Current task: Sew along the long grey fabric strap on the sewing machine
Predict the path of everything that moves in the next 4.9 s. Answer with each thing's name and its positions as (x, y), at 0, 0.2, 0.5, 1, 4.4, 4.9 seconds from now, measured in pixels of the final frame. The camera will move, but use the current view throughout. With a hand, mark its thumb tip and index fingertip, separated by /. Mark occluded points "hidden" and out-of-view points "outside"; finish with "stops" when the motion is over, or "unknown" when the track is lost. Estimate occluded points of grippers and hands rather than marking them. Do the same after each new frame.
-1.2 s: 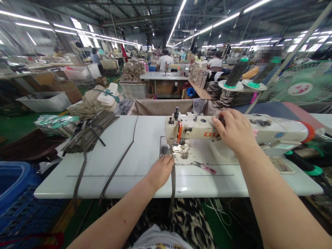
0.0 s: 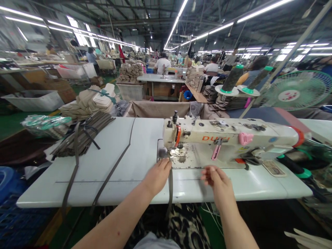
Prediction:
left hand: (167, 168)/(172, 164) (167, 168)/(172, 164) (167, 168)/(172, 164) (168, 167)/(172, 161) (84, 234)/(94, 214) unknown
right hand: (210, 165)/(203, 169) (176, 204)/(173, 212) (166, 215)/(162, 228) (172, 226)/outside unknown

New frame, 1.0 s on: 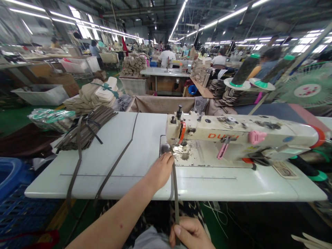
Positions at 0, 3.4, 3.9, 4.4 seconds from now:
left hand: (171, 164)/(175, 158) (88, 225)/(96, 208) unknown

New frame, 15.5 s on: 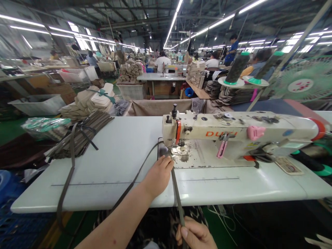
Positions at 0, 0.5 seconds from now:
right hand: (181, 229)/(176, 245) (180, 223)/(175, 235)

